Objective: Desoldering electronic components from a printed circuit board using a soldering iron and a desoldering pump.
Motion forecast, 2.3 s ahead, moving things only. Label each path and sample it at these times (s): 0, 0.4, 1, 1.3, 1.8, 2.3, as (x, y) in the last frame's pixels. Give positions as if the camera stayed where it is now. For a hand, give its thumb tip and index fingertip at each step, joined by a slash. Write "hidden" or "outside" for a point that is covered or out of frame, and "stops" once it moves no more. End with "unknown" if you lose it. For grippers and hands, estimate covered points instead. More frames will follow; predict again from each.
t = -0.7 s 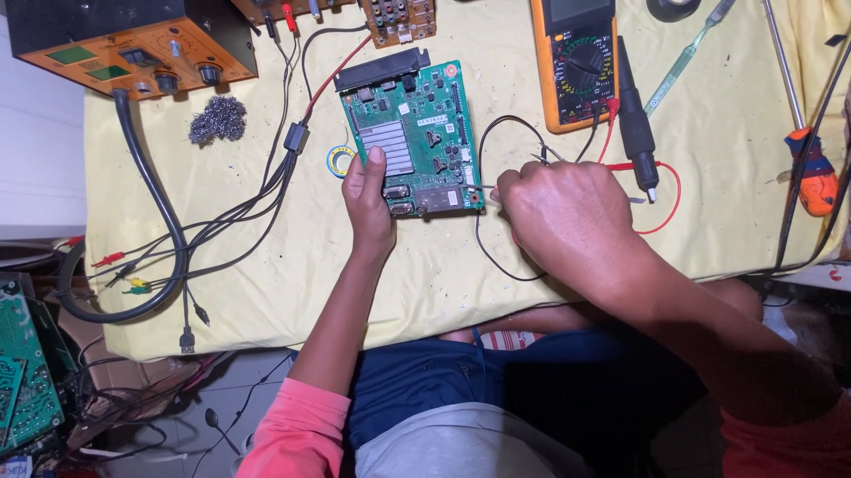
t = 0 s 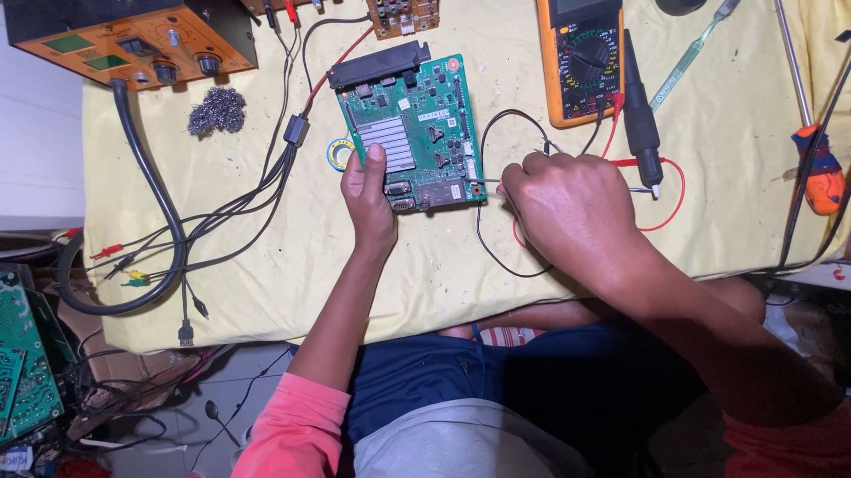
green circuit board with heatsink: (412, 130) (409, 130) (406, 132) (408, 132) (415, 133) (468, 132)
small orange-handled screwdriver: (501, 183) (499, 183) (500, 184) (500, 184) (520, 167) (592, 140)
left hand: (372, 144)/(383, 139) (368, 143)/(381, 138) (367, 146)/(380, 140) (371, 146)/(381, 141) (383, 149)/(395, 144) (421, 89)/(426, 111)
right hand: (518, 179)/(530, 195) (518, 182)/(530, 199) (513, 185)/(534, 198) (508, 185)/(532, 199) (529, 162)/(551, 171) (563, 119)/(558, 127)

